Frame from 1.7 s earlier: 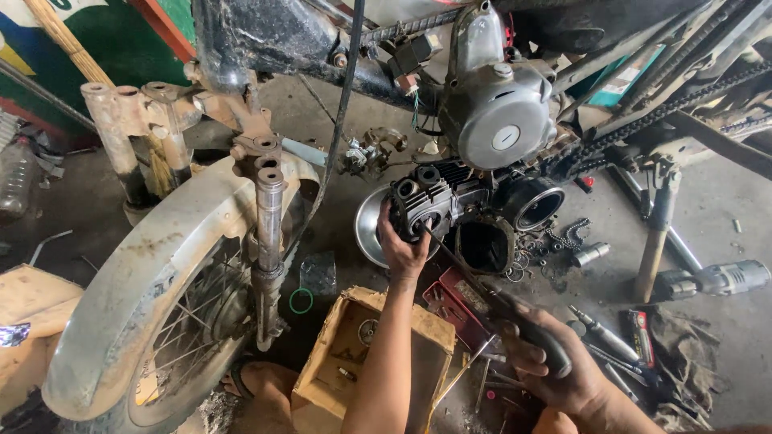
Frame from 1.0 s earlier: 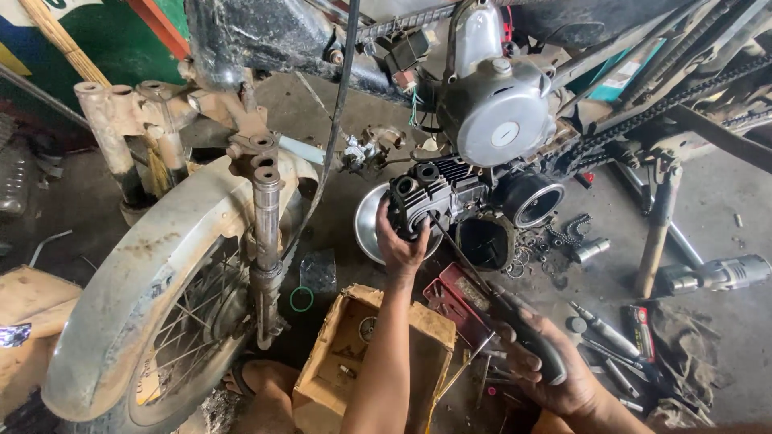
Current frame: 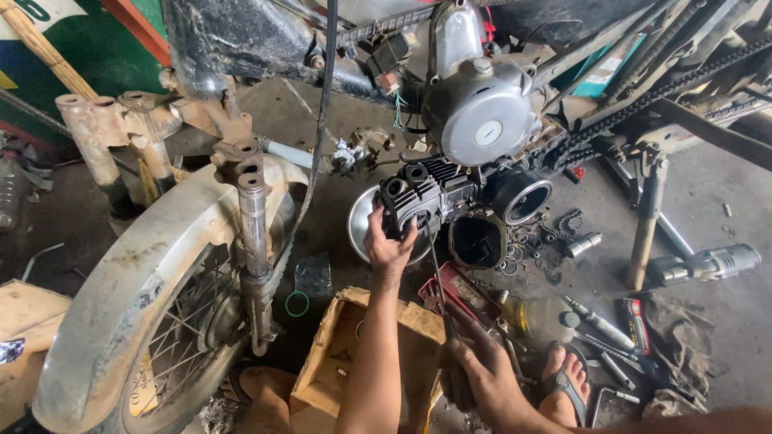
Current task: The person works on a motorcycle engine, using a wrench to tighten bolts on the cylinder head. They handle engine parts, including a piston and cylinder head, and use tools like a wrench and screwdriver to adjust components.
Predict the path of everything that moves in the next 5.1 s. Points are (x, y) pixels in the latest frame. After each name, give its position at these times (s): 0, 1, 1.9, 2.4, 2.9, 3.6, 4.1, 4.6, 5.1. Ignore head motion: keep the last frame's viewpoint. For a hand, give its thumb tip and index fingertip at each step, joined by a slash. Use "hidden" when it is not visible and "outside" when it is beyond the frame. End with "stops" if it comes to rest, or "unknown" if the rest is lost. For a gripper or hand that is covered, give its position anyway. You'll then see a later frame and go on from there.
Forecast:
long screwdriver with dark handle: (448, 319) (469, 306) (445, 323) (422, 309) (461, 302) (452, 321) (473, 371) stops
right hand: (456, 344)/(450, 307) (477, 321)/(462, 305) (443, 351)/(442, 326) (414, 314)/(411, 301) (460, 305)/(452, 308) (449, 352)/(449, 348) (473, 358)/(479, 361) (512, 230)/(559, 175) (504, 224)/(553, 172)

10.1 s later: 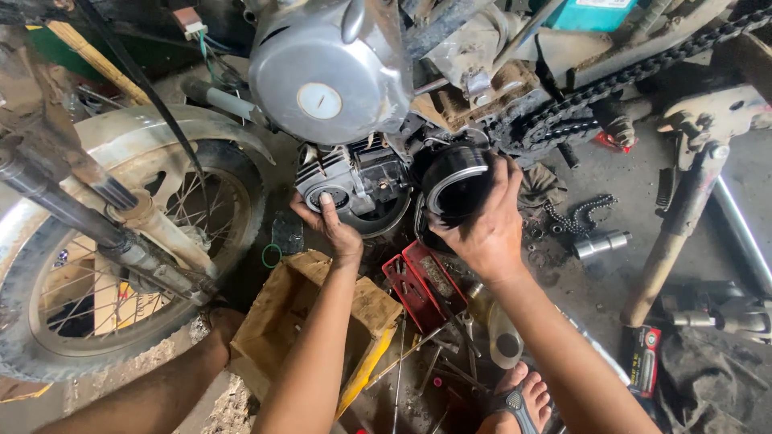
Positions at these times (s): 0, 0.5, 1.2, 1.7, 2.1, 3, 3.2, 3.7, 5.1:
left hand: (327, 193)/(307, 185) (326, 192)/(306, 185) (326, 195)/(307, 189) (326, 195)/(302, 189) (319, 193)/(286, 193) (324, 204)/(298, 195) (327, 198)/(285, 172) (331, 192)/(299, 162) (332, 197)/(293, 164)
right hand: (427, 220)/(495, 153) (431, 221)/(497, 155) (420, 218)/(493, 153) (424, 219)/(496, 150) (428, 220)/(490, 149) (429, 219)/(491, 150) (428, 219)/(494, 145) (424, 200)/(491, 144) (443, 225)/(429, 158)

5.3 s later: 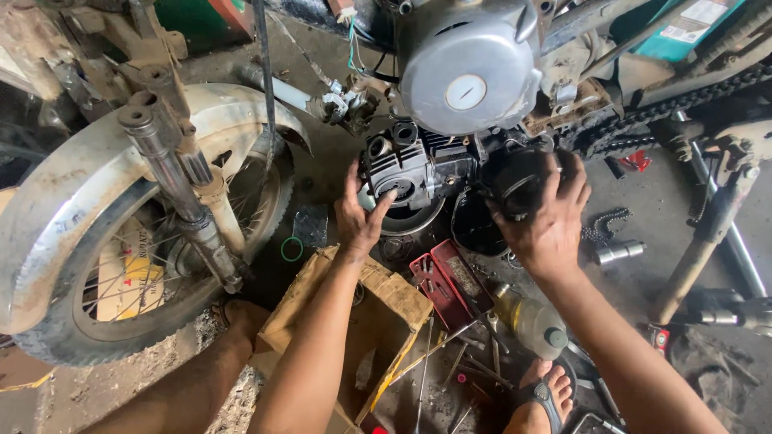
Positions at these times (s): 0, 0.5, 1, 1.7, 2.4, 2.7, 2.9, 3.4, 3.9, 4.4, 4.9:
long screwdriver with dark handle: (422, 386) (422, 386) (422, 386) (422, 386) (422, 386) (422, 386) (422, 386) (448, 338) (411, 298) (404, 277) (424, 280)
right hand: (485, 210)/(534, 147) (493, 211)/(528, 153) (502, 215)/(512, 164) (495, 212)/(524, 160) (510, 360)/(503, 351) (434, 370)/(432, 387) (418, 395)/(426, 394) (446, 363)/(453, 343) (394, 304)/(408, 278) (386, 295)/(405, 264) (413, 296)/(413, 304)

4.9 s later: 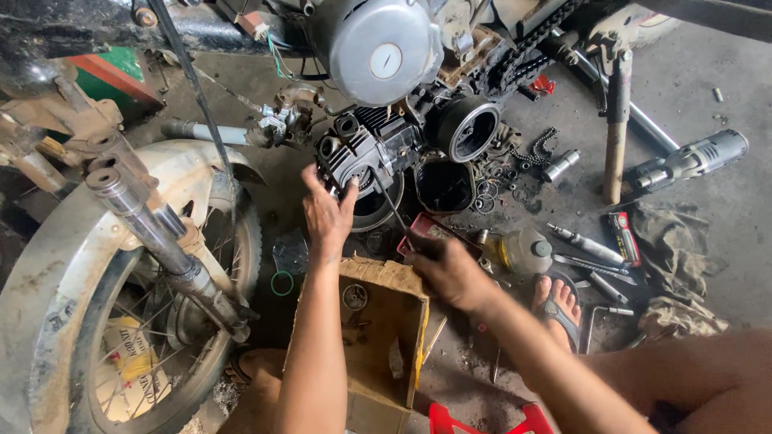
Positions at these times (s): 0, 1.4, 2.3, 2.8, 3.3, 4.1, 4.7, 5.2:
long screwdriver with dark handle: (411, 246) (488, 341) stops
round black flywheel rotor with silver rim: (468, 129) (473, 120) (450, 119) (452, 120) (456, 117) (453, 119) (461, 115) (461, 118)
left hand: (355, 179)/(322, 165) (358, 178)/(317, 151) (351, 176)/(311, 150) (353, 175)/(309, 152) (350, 179)/(307, 153) stops
right hand: (408, 264)/(411, 270) (441, 141)/(504, 103) (430, 147)/(475, 79) (446, 138)/(476, 88) (427, 135)/(485, 86) (427, 147)/(489, 89) (428, 134)/(493, 93) (425, 130)/(497, 97)

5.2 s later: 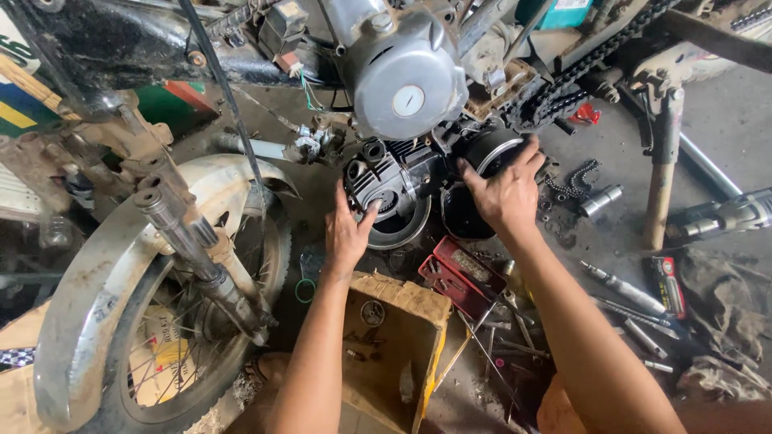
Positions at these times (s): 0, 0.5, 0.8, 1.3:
right hand: (456, 162)/(533, 135) (460, 155)/(532, 143) (462, 154)/(536, 143) (466, 149)/(533, 146)

